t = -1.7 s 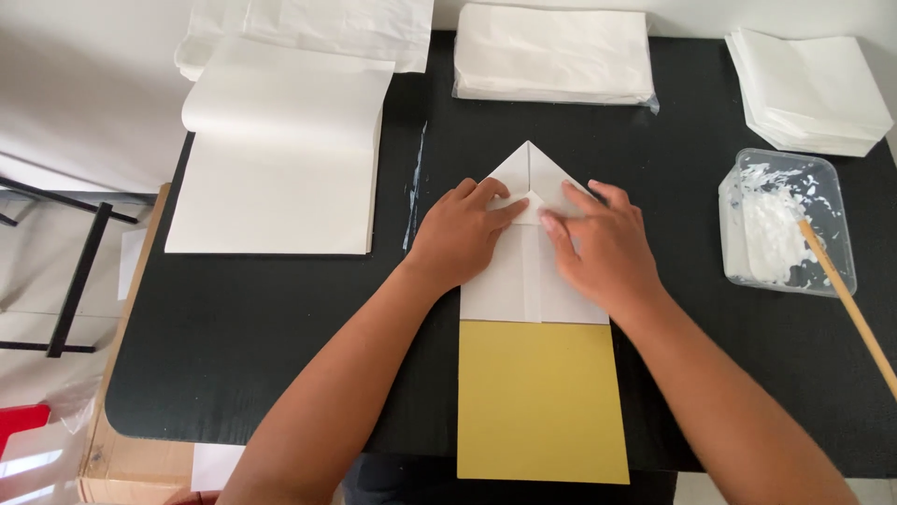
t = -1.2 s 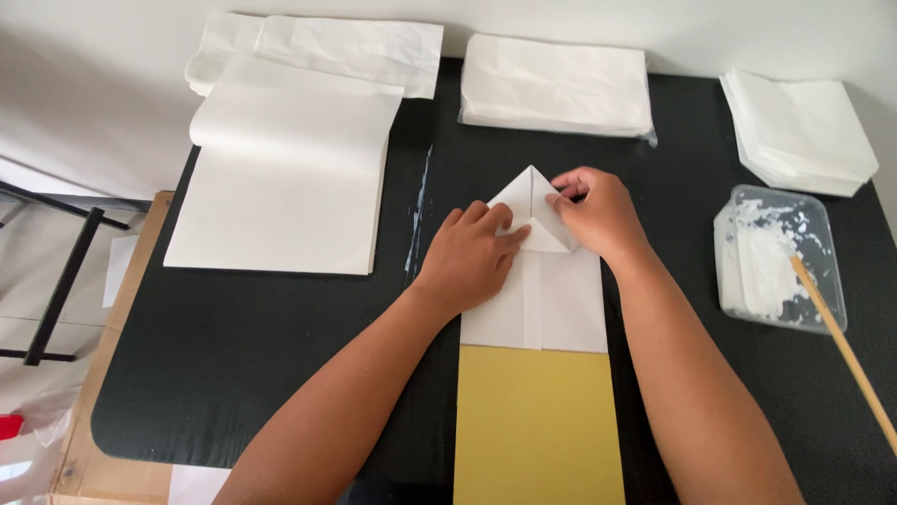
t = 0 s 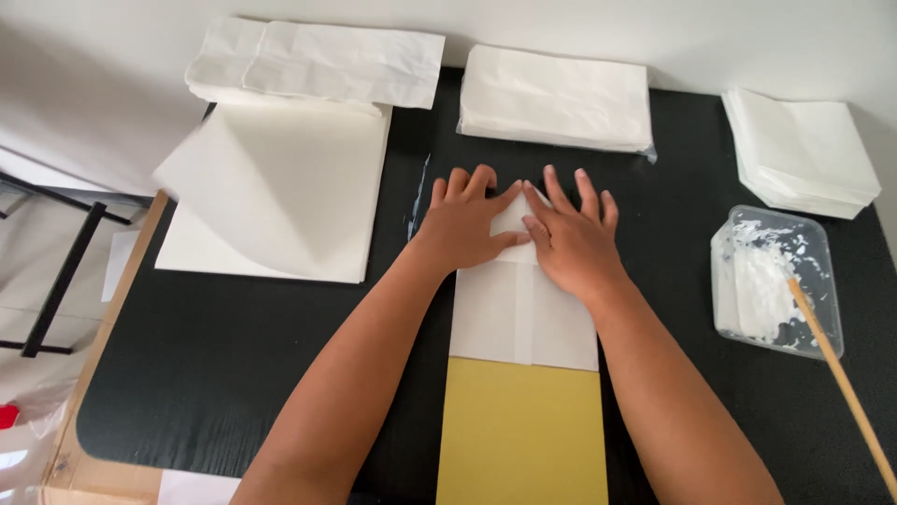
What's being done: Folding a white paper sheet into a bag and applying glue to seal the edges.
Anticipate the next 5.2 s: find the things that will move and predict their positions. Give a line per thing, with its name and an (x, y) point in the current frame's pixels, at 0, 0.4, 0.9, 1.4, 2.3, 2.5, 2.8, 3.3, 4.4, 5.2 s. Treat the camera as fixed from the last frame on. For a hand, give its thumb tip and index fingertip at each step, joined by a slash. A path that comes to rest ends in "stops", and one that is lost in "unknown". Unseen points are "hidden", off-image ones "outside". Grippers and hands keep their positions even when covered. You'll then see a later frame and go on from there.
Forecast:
left hand: (524, 236)/(517, 191) (521, 231)/(512, 188) (528, 211)/(525, 174) (525, 185)/(530, 174) (522, 205)/(531, 191) (523, 203)/(532, 197) (522, 211)/(532, 205) (517, 212)/(526, 191) (523, 215)/(536, 210) (528, 249)/(538, 227)
right hand: (529, 214)/(528, 189) (544, 215)/(561, 186) (530, 254)/(544, 221) (531, 249)/(541, 221) (534, 253)/(536, 230) (533, 253)/(536, 229) (534, 253)/(536, 228) (535, 255)/(519, 226) (530, 253)/(527, 232) (535, 251)/(552, 223)

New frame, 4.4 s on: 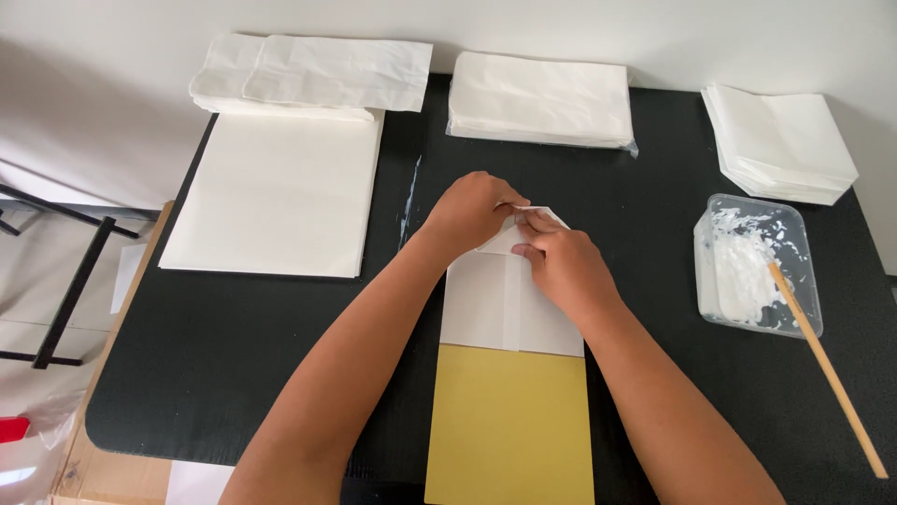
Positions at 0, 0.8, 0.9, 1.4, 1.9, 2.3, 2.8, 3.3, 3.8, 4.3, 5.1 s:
left hand: (511, 210)/(523, 206) (515, 241)/(524, 221) (512, 245)/(523, 222) (508, 252)/(517, 240) (504, 253)/(514, 243) (507, 242)/(511, 226) (510, 207)/(519, 196) (540, 267)/(531, 200) (531, 258)/(523, 201) (511, 245)/(511, 237) (509, 244)/(515, 223)
right hand: (518, 246)/(515, 227) (522, 244)/(538, 217) (521, 245)/(537, 218) (522, 243)/(532, 217) (524, 244)/(550, 213) (519, 241)/(552, 204) (557, 214)/(553, 203) (554, 210)/(553, 210) (555, 217)/(553, 214) (553, 216)/(552, 212) (519, 250)/(523, 219)

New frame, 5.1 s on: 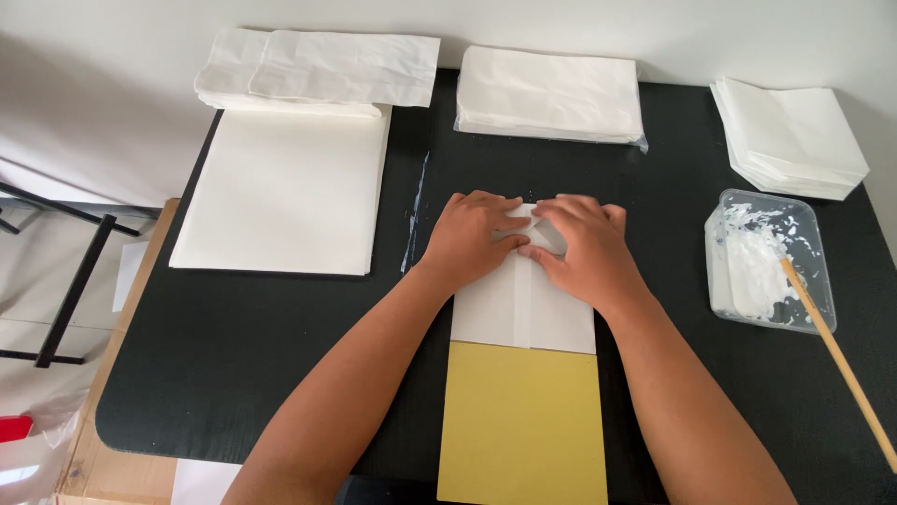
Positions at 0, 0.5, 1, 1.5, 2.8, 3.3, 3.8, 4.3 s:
wooden glue stick: (833, 352) (833, 352) (833, 352) (833, 352) outside outside outside outside
left hand: (520, 241)/(526, 220) (504, 232)/(500, 201) (524, 249)/(523, 220) (516, 249)/(522, 226) (536, 252)/(544, 227) (536, 251)/(543, 226) (537, 251)/(546, 228) (544, 248)/(538, 232)
right hand: (530, 247)/(534, 216) (529, 252)/(523, 232) (533, 251)/(527, 232) (617, 366)/(591, 352) outside outside outside outside

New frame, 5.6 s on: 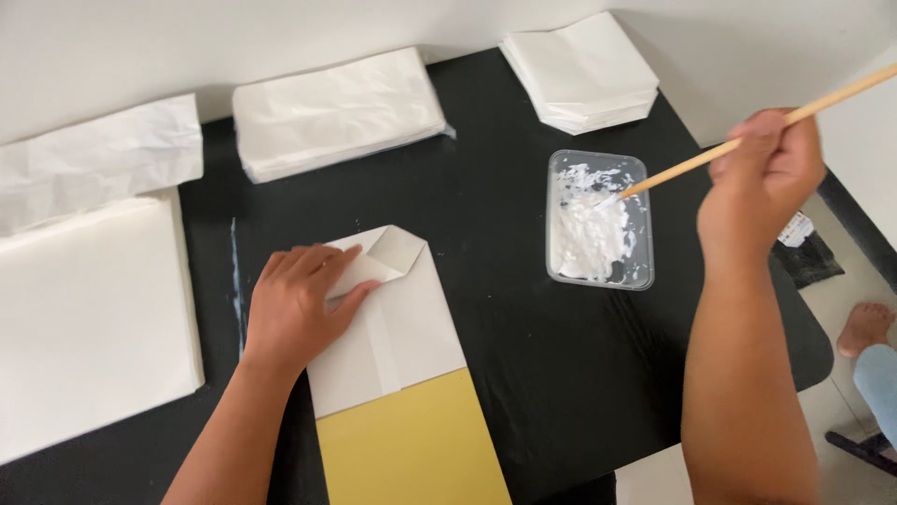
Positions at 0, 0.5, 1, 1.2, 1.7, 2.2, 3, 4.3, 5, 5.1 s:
wooden glue stick: (750, 139) (715, 141) (645, 132) (550, 132) (409, 156) (396, 166) (393, 169) (390, 168) (381, 184) (387, 176)
left hand: (374, 283)/(353, 253) (368, 292)/(352, 255) (355, 326)/(349, 300) (357, 337)/(353, 301) (403, 356)/(370, 306) (417, 362)/(368, 312) (421, 367)/(369, 313) stops
right hand: (771, 116)/(737, 141) (773, 111)/(739, 133) (667, 136)/(680, 153) (604, 91)/(589, 112) (400, 141)/(403, 175) (379, 160)/(389, 187) (378, 166)/(388, 192) (369, 181)/(378, 202) (358, 208)/(369, 221) (360, 206)/(371, 218)

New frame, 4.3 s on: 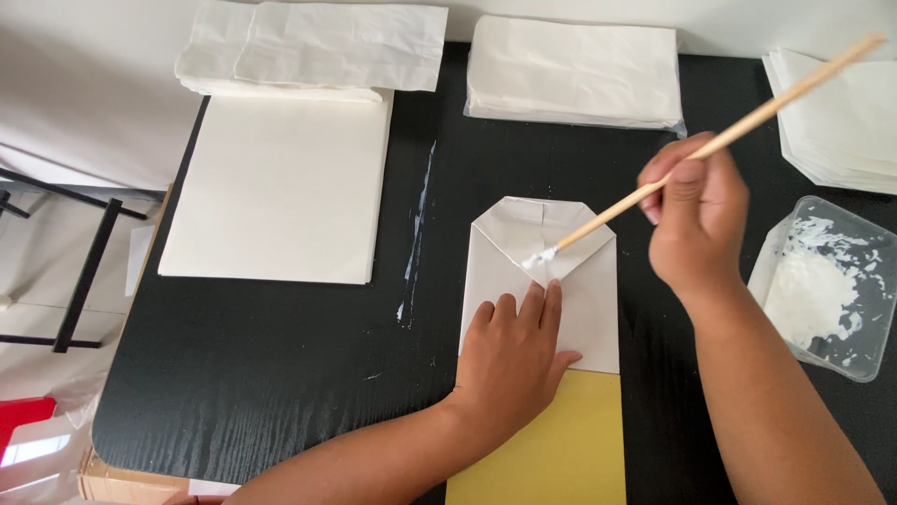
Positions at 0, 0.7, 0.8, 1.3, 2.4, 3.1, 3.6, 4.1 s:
wooden glue stick: (705, 151) (690, 165) (712, 160) (696, 164) (705, 148) (711, 149) (730, 139) (693, 151)
left hand: (577, 355)/(552, 283) (576, 355)/(552, 284) (576, 356)/(552, 284) (576, 356)/(553, 284) (526, 281)/(524, 254) (517, 266)/(531, 257) stops
right hand: (681, 157)/(652, 181) (658, 181)/(635, 197) (672, 181)/(646, 194) (662, 184)/(634, 197) (669, 158)/(644, 184) (679, 165)/(654, 187) (711, 126)/(690, 171) (678, 127)/(670, 173)

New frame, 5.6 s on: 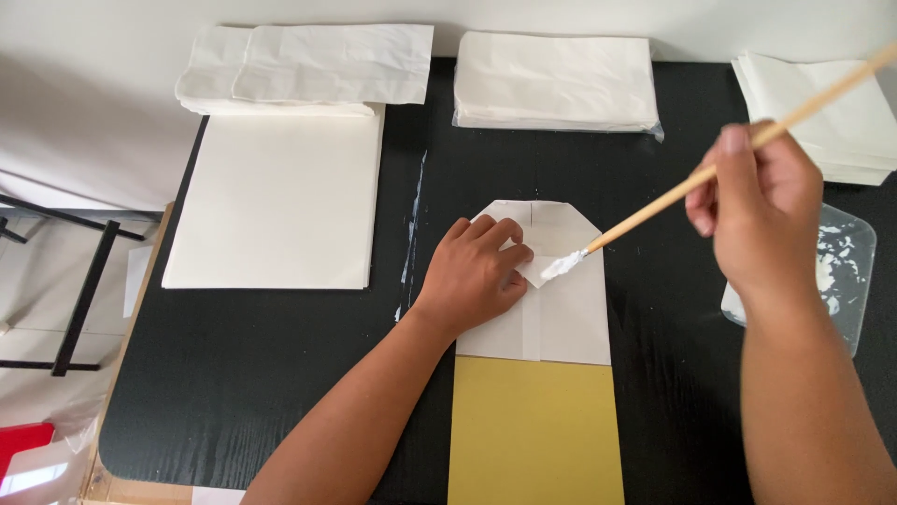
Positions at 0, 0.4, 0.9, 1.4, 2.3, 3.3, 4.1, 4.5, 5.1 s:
wooden glue stick: (729, 160) (731, 219) (729, 232) (731, 237) (752, 227) (676, 243) (727, 250) (734, 250) (739, 232)
left hand: (513, 266)/(524, 257) (509, 267)/(523, 257) (514, 267)/(524, 257) (514, 268)/(525, 258) (513, 267)/(524, 259) (488, 278)/(501, 229) (489, 272)/(503, 240) stops
right hand: (721, 134)/(708, 172) (739, 210)/(736, 216) (712, 234)/(711, 233) (712, 233)/(714, 238) (723, 225)/(729, 229) (642, 242)/(639, 238) (690, 247)/(694, 240) (709, 242)/(714, 242) (732, 218)/(739, 219)

